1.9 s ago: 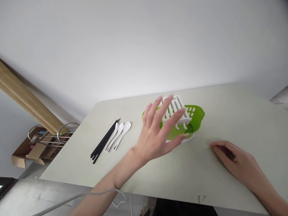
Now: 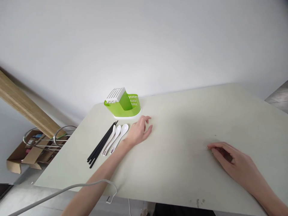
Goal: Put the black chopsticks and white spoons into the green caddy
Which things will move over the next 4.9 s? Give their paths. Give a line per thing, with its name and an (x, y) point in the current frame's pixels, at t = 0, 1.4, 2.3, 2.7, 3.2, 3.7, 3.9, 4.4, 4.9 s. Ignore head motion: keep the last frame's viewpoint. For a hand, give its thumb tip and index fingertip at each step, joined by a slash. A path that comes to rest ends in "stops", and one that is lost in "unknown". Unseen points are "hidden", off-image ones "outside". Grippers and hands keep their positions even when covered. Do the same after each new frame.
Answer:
left hand: (151, 126)/(150, 120) (155, 141)/(155, 146) (154, 142)/(155, 145) (155, 141)/(155, 145) (155, 142)/(155, 145) (155, 141)/(155, 145) (155, 141)/(155, 146) (154, 140)/(154, 144) (154, 140)/(154, 143)

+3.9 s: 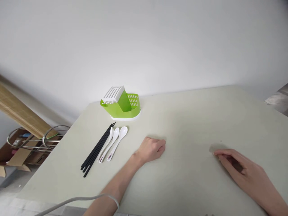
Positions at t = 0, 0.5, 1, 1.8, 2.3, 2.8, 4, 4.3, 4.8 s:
green caddy with white rack: (122, 105) (122, 105) (122, 105) (122, 105) (122, 105) (120, 105) (156, 116) (159, 117) (183, 128)
left hand: (157, 146)/(158, 151) (157, 145)/(157, 149) (157, 145)/(157, 149) (157, 133)/(158, 131) (137, 123)/(134, 115) (138, 125)/(136, 117) (143, 127)/(138, 118) (146, 132)/(146, 123) (158, 147)/(167, 145)

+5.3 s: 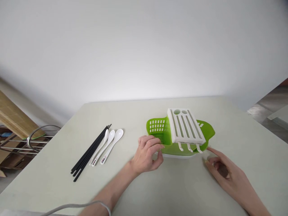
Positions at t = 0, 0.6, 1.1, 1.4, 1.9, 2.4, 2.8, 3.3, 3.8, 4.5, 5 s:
left hand: (157, 150)/(163, 147) (155, 148)/(156, 143) (131, 126)/(129, 121) (105, 135)/(100, 130) (95, 146)/(91, 144) (94, 143)/(91, 144) (94, 143)/(92, 144) (93, 144)/(92, 143) (94, 143)/(92, 143) (95, 142)/(92, 144) (95, 141)/(92, 146)
right hand: (208, 161)/(206, 149) (208, 162)/(204, 152) (206, 161)/(201, 158) (205, 163)/(200, 158) (205, 163)/(200, 158) (205, 163)/(201, 159) stops

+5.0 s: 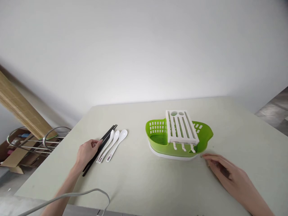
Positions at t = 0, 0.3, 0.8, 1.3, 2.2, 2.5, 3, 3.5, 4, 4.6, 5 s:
pair of black chopsticks: (102, 141) (101, 141) (89, 130) (104, 137) (126, 153) (126, 152) (136, 163) (144, 166) (154, 166) (161, 171) (163, 171)
left hand: (102, 140)/(99, 145) (102, 140)/(99, 146) (90, 133)/(87, 136) (105, 138)/(110, 145) (132, 154)/(133, 166) (133, 151)/(135, 164) (144, 158)/(145, 172) (149, 159)/(151, 173) (154, 155)/(159, 170) (164, 161)/(169, 179) (166, 163)/(172, 179)
right hand: (209, 164)/(205, 160) (208, 164)/(205, 160) (209, 164)/(205, 160) (209, 164)/(205, 160) (209, 164)/(205, 160) (209, 164)/(205, 159) (210, 164)/(205, 160) (208, 168)/(204, 165) (187, 201)/(179, 205) (187, 200)/(182, 211) (186, 202)/(182, 210)

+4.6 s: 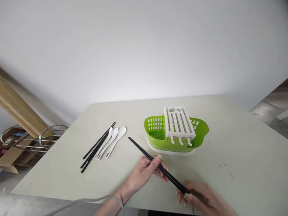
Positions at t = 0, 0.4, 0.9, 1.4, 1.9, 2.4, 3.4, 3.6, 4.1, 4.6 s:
pair of black chopsticks: (158, 166) (161, 166) (160, 165) (137, 147) (106, 122) (114, 123) (112, 119) (112, 119) (114, 113) (106, 117)
left hand: (161, 156)/(166, 174) (163, 158)/(170, 173) (144, 144)/(153, 153) (115, 135)/(122, 140) (83, 122)/(90, 124) (95, 120)/(102, 122) (93, 115)/(98, 120) (95, 115)/(101, 119) (97, 107)/(104, 112) (88, 114)/(94, 117)
right hand: (183, 193)/(179, 203) (182, 194)/(179, 203) (182, 189)/(188, 207) (184, 185)/(183, 197) (182, 186)/(181, 196) (182, 185)/(180, 196) (182, 185)/(181, 195) (182, 185)/(181, 196) (181, 185)/(180, 194) (180, 183)/(178, 192)

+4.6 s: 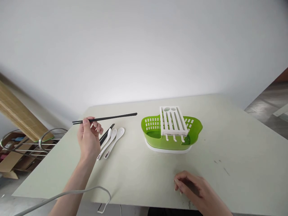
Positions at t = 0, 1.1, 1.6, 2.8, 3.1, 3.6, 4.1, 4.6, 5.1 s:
green caddy with white rack: (171, 131) (178, 115) stops
pair of black chopsticks: (105, 118) (138, 157) (141, 153) stops
bunch of white spoons: (111, 143) (111, 143) (111, 143) (111, 143) (115, 141) (121, 142) (123, 139) (161, 136) (188, 150)
left hand: (87, 116)/(93, 119) (144, 133)/(142, 143) (147, 132)/(145, 130) (121, 149)/(119, 136) (119, 149)/(114, 140) (118, 147)/(117, 139) (118, 144)/(119, 144) (155, 141)/(158, 141) (190, 170)/(191, 154)
right hand: (177, 180)/(176, 189) (168, 135)/(166, 134) (165, 138)/(162, 139) (165, 139)/(162, 140) (165, 138)/(162, 140) (165, 138)/(162, 140) (165, 138)/(162, 139) (165, 144)/(160, 131) (178, 140)/(179, 138)

